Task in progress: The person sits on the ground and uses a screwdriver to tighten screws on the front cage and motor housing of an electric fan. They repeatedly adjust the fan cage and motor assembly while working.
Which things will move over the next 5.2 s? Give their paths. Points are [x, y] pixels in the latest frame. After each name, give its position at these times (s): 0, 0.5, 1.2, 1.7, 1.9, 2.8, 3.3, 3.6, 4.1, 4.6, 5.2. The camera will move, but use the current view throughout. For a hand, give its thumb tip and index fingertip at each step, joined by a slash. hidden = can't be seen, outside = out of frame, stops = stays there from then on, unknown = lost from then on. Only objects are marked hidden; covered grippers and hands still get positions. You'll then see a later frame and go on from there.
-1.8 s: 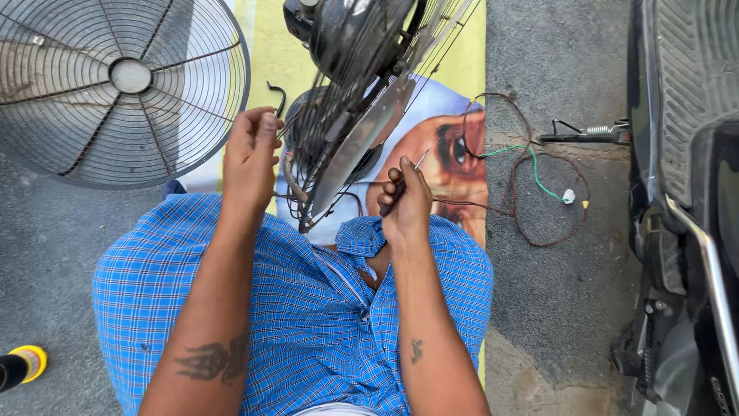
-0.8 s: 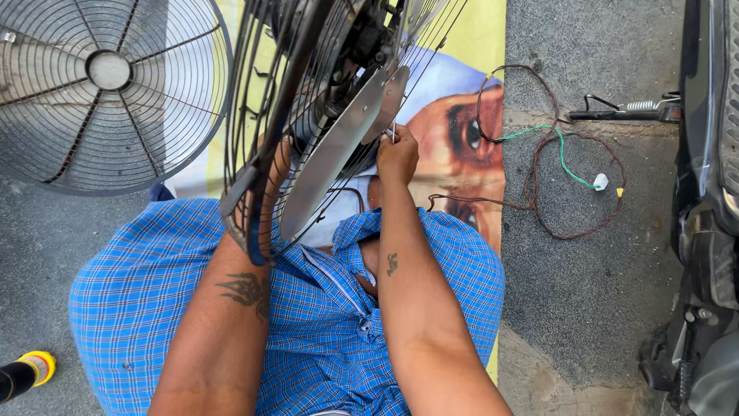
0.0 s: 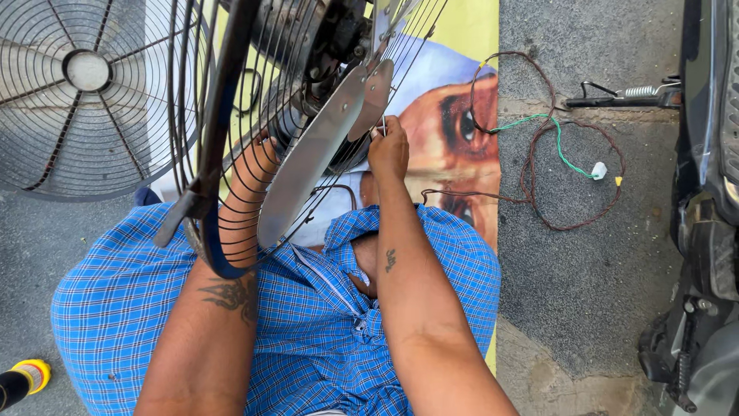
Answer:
black table fan with rear cage: [300, 98] [300, 96] [311, 97] [325, 92] [325, 93] [350, 60] [353, 42] [346, 43] [334, 75] stops
dark-handled screwdriver: [385, 129] [385, 130] [388, 131] [388, 133] [388, 134] [384, 143] [409, 143] [427, 160] [364, 309] [352, 261] [323, 243]
left hand: [275, 139]/[270, 138] [272, 135]/[262, 131] [276, 139]/[274, 130] [277, 150]/[275, 140] [280, 145]/[281, 137] [284, 127]/[279, 123] [285, 113]/[269, 115] [272, 113]/[260, 108] [243, 193]/[226, 192] [277, 259]/[262, 250] [246, 141]/[243, 135]
right hand: [374, 130]/[379, 127] [373, 131]/[379, 128] [375, 132]/[380, 130] [375, 136]/[379, 141] [374, 138]/[379, 143] [371, 142]/[375, 152] [408, 124]/[406, 133] [402, 167]/[416, 155] [362, 332]/[373, 322] [325, 277]/[328, 269] [312, 254]/[321, 245]

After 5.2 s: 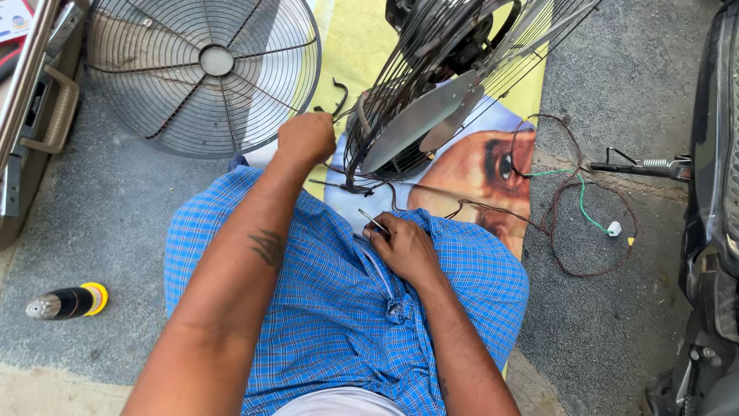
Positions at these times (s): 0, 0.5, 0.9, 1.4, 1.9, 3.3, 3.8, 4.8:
black table fan with rear cage: [439, 75] [439, 75] [439, 75] [432, 70] [440, 65] [451, 47] [459, 49] [452, 47]
left hand: [327, 133]/[325, 129] [302, 118]/[305, 115] [332, 129]/[332, 126] [362, 141]/[355, 118] [403, 121]/[400, 94] [423, 108]/[420, 87] [424, 111]/[418, 94] [320, 92]/[325, 89]

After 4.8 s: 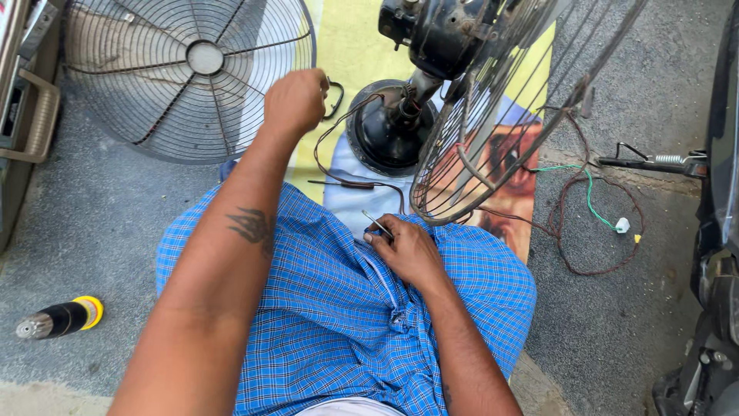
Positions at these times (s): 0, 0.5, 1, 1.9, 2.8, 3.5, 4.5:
dark-handled screwdriver: [380, 226] [377, 223] [376, 220] [378, 220] [380, 225] [393, 213] [365, 207]
curved black fan handle: [339, 99] [339, 99] [319, 95] hidden [344, 34] [296, 39] [326, 74]
left hand: [314, 97]/[320, 92] [315, 109]/[317, 109] [319, 119]/[320, 121] [313, 108]/[314, 109] [334, 61]/[333, 61] [310, 81]/[311, 80] [344, 92]/[337, 99]
right hand: [365, 237]/[375, 232] [363, 233]/[373, 230] [361, 231]/[370, 230] [362, 230]/[371, 228] [368, 235]/[375, 230] [383, 219]/[382, 208] [342, 200]/[353, 176]

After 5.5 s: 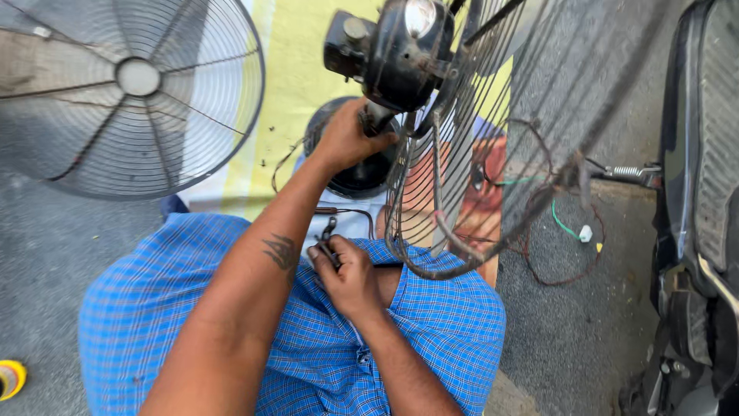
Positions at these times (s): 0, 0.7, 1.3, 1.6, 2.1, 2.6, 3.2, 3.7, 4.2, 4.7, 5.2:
black table fan with rear cage: [421, 81] [424, 89] [436, 113] [434, 107] [430, 86] [430, 86] [430, 86] [424, 84] [430, 91] [424, 97] [424, 97]
dark-handled screwdriver: [327, 252] [321, 258] [325, 262] [326, 256] [434, 252] [471, 325] [435, 278] [472, 258] [466, 232] [465, 236] [418, 240]
curved black fan handle: [328, 236] [325, 263] [327, 266] [328, 260] [432, 244] [449, 316] [433, 250] [457, 225] [443, 181] [444, 185] [389, 202]
left hand: [393, 138]/[379, 107] [401, 136]/[394, 132] [402, 160]/[401, 144] [400, 162]/[395, 146] [361, 261]/[362, 234] [390, 345]/[384, 343] [363, 337]/[362, 310] [368, 155]/[318, 90] [372, 168]/[339, 108] [333, 144]/[299, 87] [327, 216]/[336, 194]
right hand: [314, 252]/[325, 262] [312, 263]/[314, 256] [309, 262]/[312, 254] [313, 258]/[321, 257] [413, 253]/[426, 225] [458, 309]/[462, 281] [416, 279]/[418, 265] [447, 250]/[471, 223] [440, 209]/[450, 180] [445, 210]/[461, 183] [390, 228]/[398, 200]

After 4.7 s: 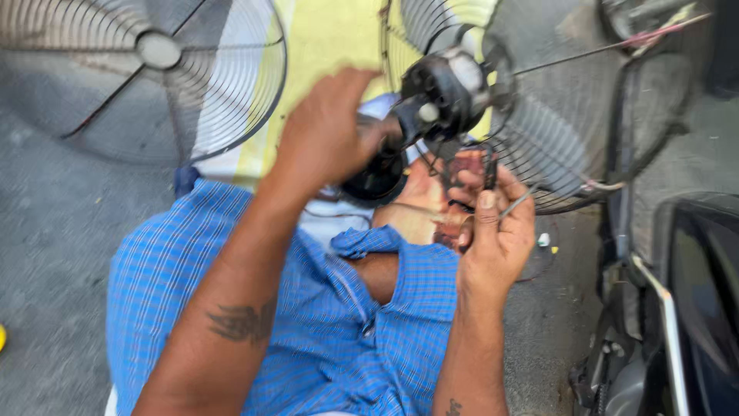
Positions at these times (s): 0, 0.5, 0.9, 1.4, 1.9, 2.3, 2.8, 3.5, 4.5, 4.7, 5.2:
dark-handled screwdriver: [503, 213] [459, 215] [447, 202] [325, 150] [370, 168] [408, 184] [569, 178] [528, 151] [504, 140] [505, 138] [522, 146]
curved black fan handle: [490, 169] [437, 180] [419, 167] [286, 63] [286, 71] [382, 67] [497, 50] [495, 54] [502, 64] [502, 63] [511, 67]
left hand: [393, 124]/[378, 68] [385, 186]/[393, 168] [393, 155]/[404, 133] [272, 18]/[287, 32] [282, 28]/[290, 37] [377, 39]/[378, 35] [469, 36]/[470, 24] [464, 40]/[455, 35] [469, 48]/[470, 32] [467, 49]/[483, 18] [476, 53]/[491, 30]
right hand: [490, 189]/[502, 169] [436, 202]/[443, 179] [417, 191]/[424, 166] [313, 154]/[317, 151] [289, 138]/[294, 133] [385, 189]/[383, 177] [532, 153]/[546, 145] [503, 118]/[514, 115] [491, 115]/[497, 124] [491, 114]/[495, 118] [498, 114]/[505, 116]

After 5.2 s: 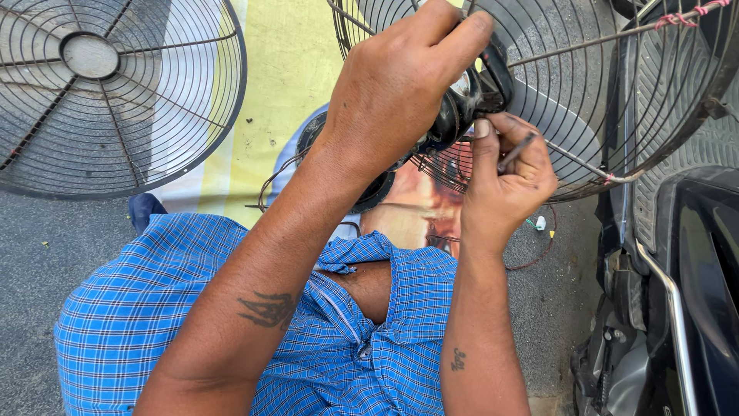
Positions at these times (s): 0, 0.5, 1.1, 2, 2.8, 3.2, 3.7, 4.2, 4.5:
dark-handled screwdriver: [512, 155] [520, 155] [570, 175] [595, 273] [554, 261] [545, 280] [544, 282] stops
curved black fan handle: [497, 69] [517, 87] [485, 155] [511, 277] [486, 235] [499, 236] stops
left hand: [456, 58]/[472, 30] [477, 75]/[507, 36] [465, 160]/[471, 144] [487, 282]/[485, 274] [476, 252]/[486, 226] [491, 263]/[486, 242] [490, 255]/[485, 236] [490, 254]/[476, 248] [490, 257]/[477, 252]
right hand: [483, 120]/[491, 121] [503, 134]/[501, 114] [520, 141]/[535, 140] [546, 252]/[553, 249] [531, 273]/[557, 222] [536, 298]/[556, 264] [537, 300]/[556, 280] [537, 295]/[549, 273] [527, 294]/[549, 287]

